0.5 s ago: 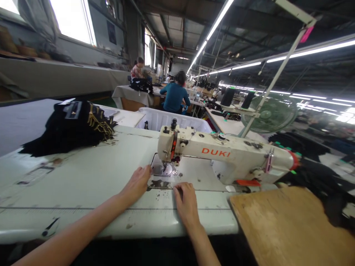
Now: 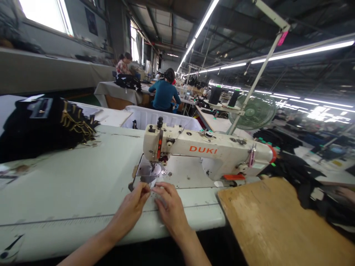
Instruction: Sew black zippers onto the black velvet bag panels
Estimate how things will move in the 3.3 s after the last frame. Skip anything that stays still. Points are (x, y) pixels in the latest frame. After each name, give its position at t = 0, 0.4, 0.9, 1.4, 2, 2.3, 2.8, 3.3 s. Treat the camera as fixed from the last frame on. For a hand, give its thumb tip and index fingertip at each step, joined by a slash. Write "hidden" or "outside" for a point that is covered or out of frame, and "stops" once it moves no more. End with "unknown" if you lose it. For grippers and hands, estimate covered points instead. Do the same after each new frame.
small white label: (154, 188) (156, 220) (164, 179) (172, 185) (172, 185) (172, 185) (173, 184) (163, 191)
left hand: (150, 192)/(149, 195) (145, 213)/(145, 217) (149, 184)/(152, 184) (157, 181)/(157, 183) (157, 181)/(157, 181) (158, 185)/(157, 186) (160, 180)/(158, 179) (153, 186)/(152, 188)
right hand: (161, 199)/(153, 189) (157, 221)/(154, 225) (169, 181)/(163, 178) (177, 187)/(170, 183) (177, 187)/(170, 183) (176, 187)/(170, 184) (176, 186)/(171, 183) (165, 187)/(164, 187)

